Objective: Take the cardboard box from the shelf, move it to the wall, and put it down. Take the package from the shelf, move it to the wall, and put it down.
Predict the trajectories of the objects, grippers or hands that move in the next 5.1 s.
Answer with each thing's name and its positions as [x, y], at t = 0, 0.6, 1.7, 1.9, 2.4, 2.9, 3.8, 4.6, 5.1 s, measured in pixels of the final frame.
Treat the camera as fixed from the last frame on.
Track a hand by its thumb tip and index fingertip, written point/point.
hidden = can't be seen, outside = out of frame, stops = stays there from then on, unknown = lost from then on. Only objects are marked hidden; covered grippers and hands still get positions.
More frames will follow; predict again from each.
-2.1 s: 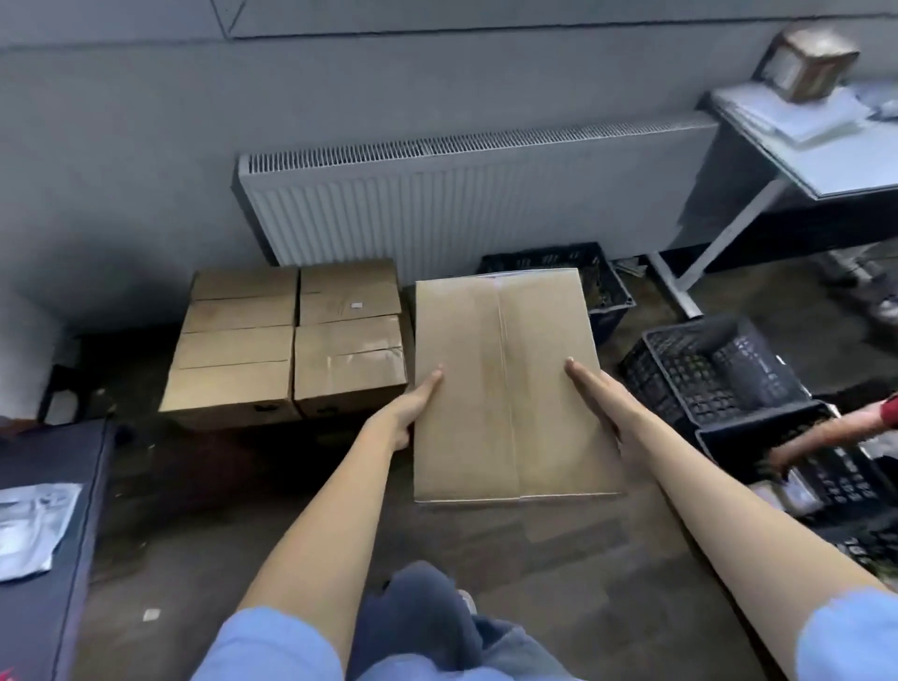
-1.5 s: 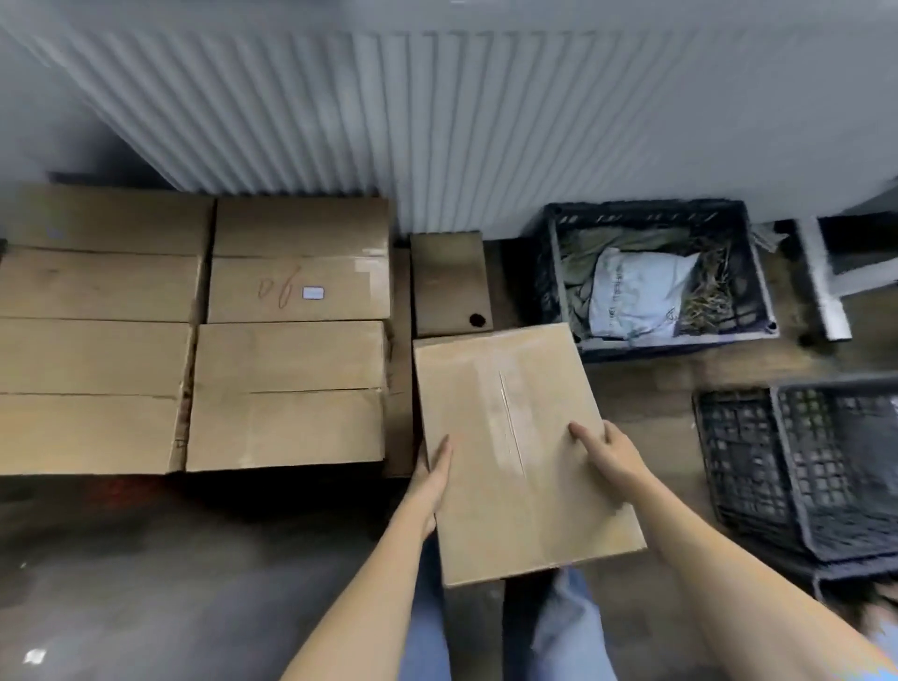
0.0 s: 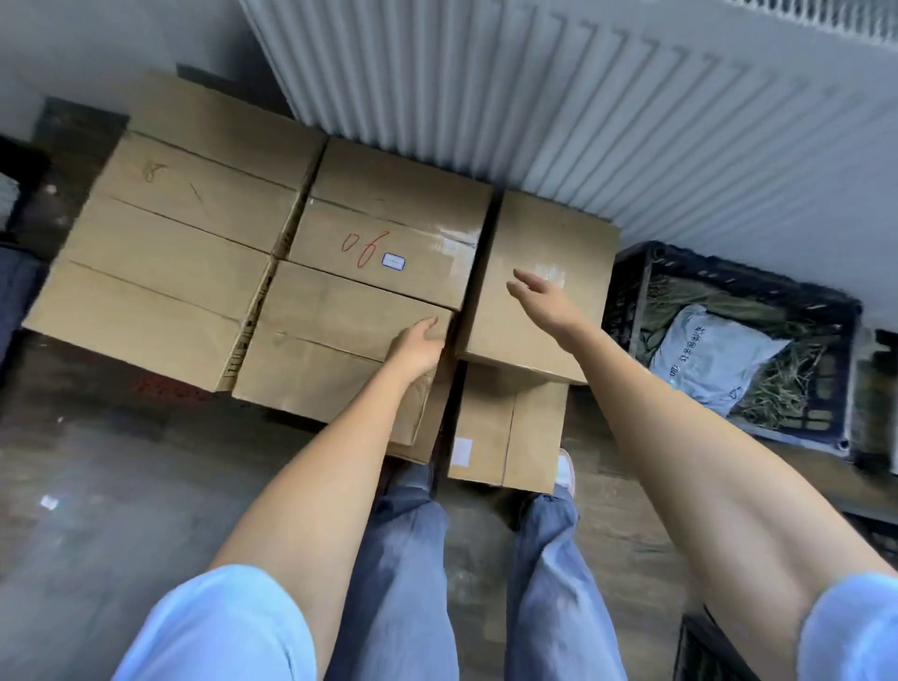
small box wrapped in yellow-green tape: hidden hidden hidden hidden hidden hidden outside [39, 66] hidden
left hand: [438, 339]/[434, 318] outside unknown

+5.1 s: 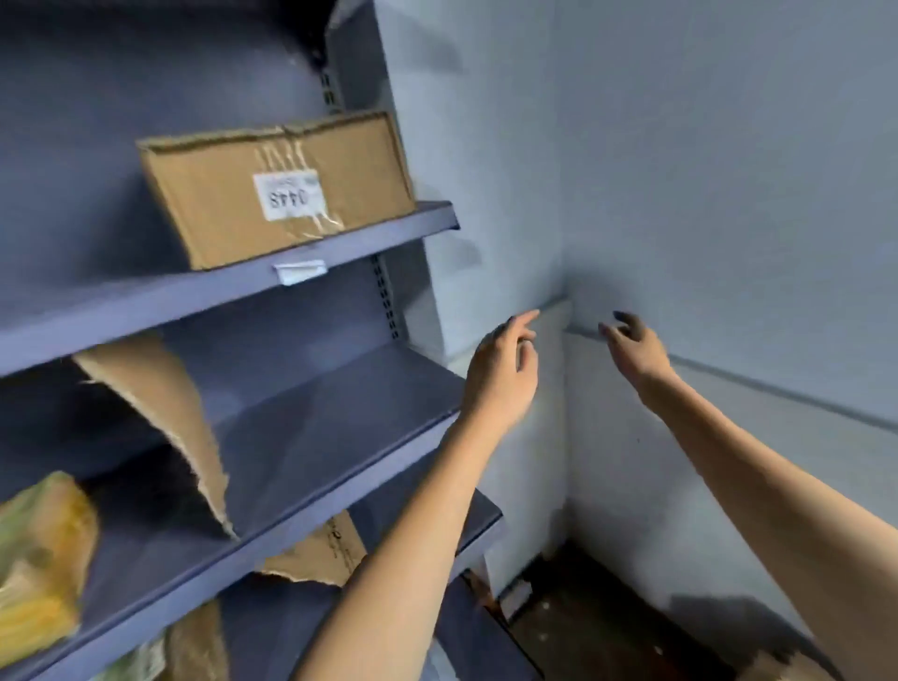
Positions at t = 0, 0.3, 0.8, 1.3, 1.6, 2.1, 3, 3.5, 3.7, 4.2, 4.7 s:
cardboard box labelled 0448: [281, 190] [281, 190] [310, 183] [716, 259] outside outside outside stops
small crumpled orange-yellow package: [42, 564] [42, 564] [42, 564] [42, 564] [42, 564] [42, 564] [42, 564] [42, 564] [42, 564] [42, 564] outside
left hand: [521, 344]/[532, 314] [273, 210]/[267, 154] [221, 175]/[177, 169] [594, 232]/[583, 255] [836, 567]/[785, 519] outside outside outside outside outside outside
right hand: [599, 328]/[607, 317] [444, 179]/[466, 170] [429, 96]/[420, 161] outside/[894, 278] outside outside outside outside outside outside/[26, 664] outside/[31, 591]

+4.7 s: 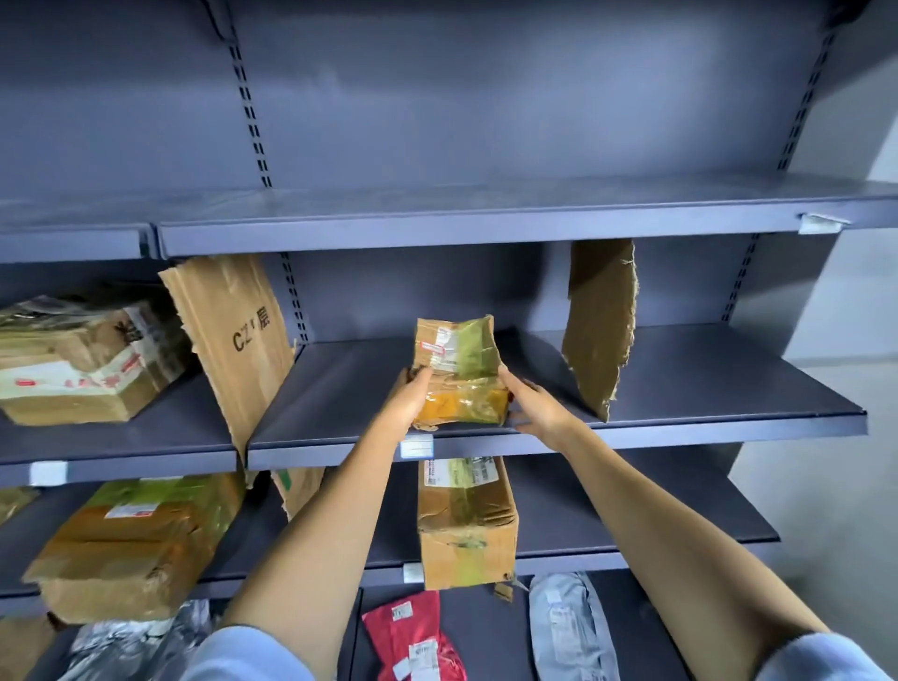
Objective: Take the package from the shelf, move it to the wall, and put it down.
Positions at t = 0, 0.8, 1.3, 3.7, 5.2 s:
small crumpled orange-yellow package: [459, 372] outside outside outside outside
long brown package with white label: [466, 520] [466, 520] hidden outside outside
left hand: [427, 360]/[423, 367] outside outside outside outside
right hand: [495, 367]/[495, 385] outside outside outside outside

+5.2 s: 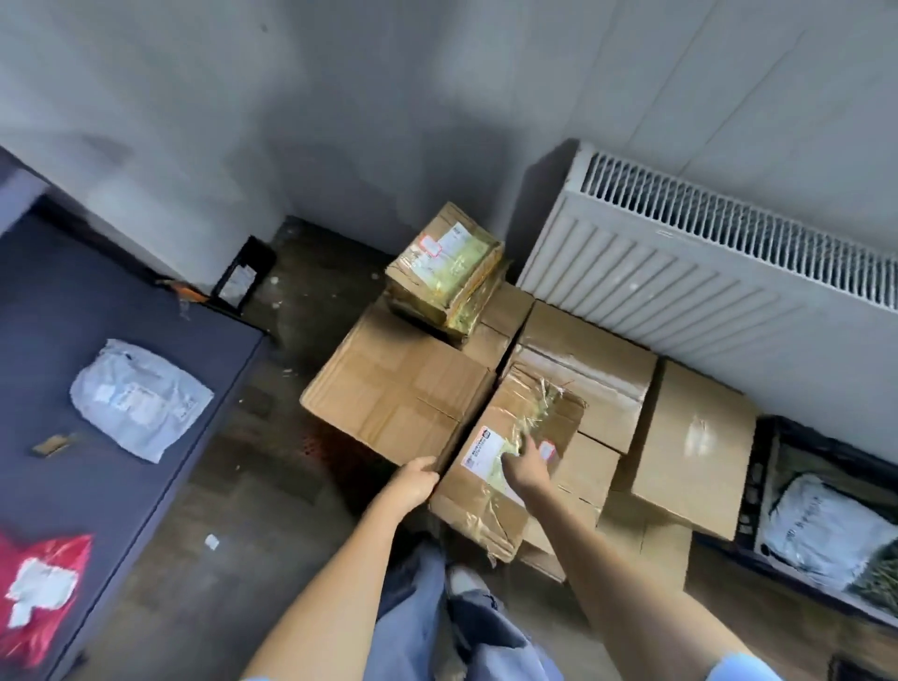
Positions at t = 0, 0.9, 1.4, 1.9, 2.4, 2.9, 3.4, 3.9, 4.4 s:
large package with orange and green tape: outside outside outside outside outside outside outside outside [616, 342]

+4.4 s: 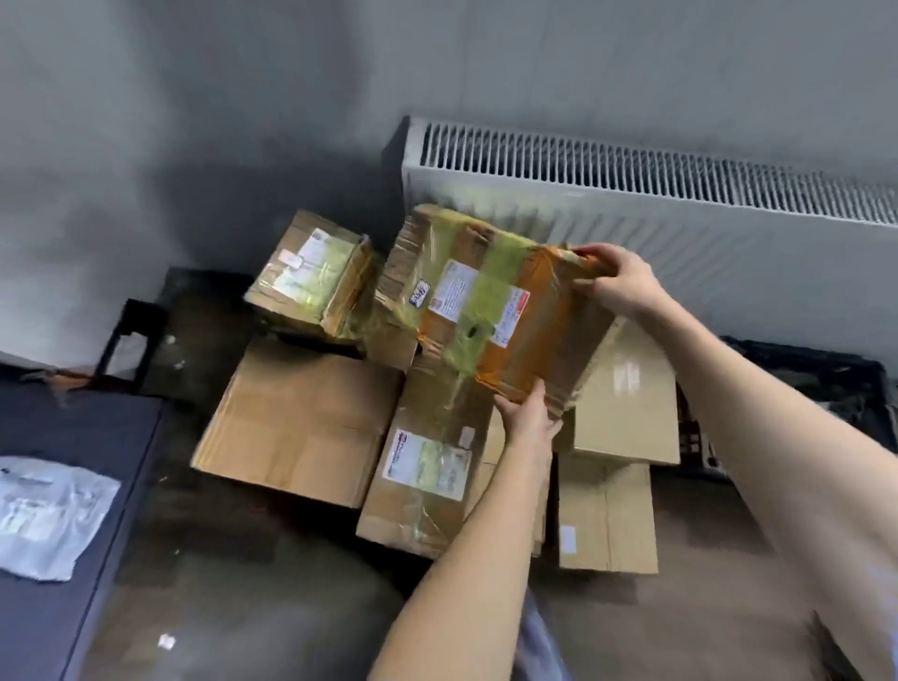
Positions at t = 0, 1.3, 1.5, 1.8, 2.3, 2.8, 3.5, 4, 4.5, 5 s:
large package with orange and green tape: [491, 306] [511, 322] stops
left hand: [544, 380]/[501, 388] [472, 399]/[461, 381] [346, 485]/[341, 459] outside unknown
right hand: [573, 288]/[569, 257] [506, 364]/[510, 335] [458, 430]/[449, 412] outside unknown

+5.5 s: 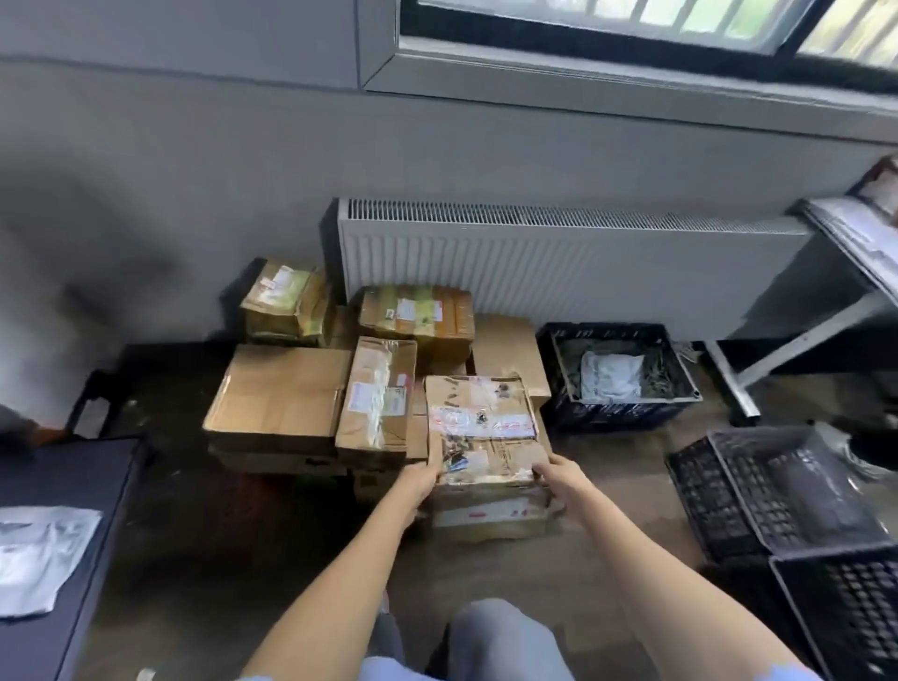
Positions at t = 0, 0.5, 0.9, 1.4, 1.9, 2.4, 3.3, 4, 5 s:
box with white and red printed tape: [485, 449] [471, 379] [450, 374] hidden hidden hidden hidden hidden [523, 524]
left hand: [445, 452]/[438, 467] [442, 406]/[443, 406] [416, 412]/[414, 412] [184, 546]/[182, 534] unknown
right hand: [538, 470]/[532, 469] [504, 409]/[504, 406] [471, 407]/[476, 405] [234, 445]/[243, 453] unknown

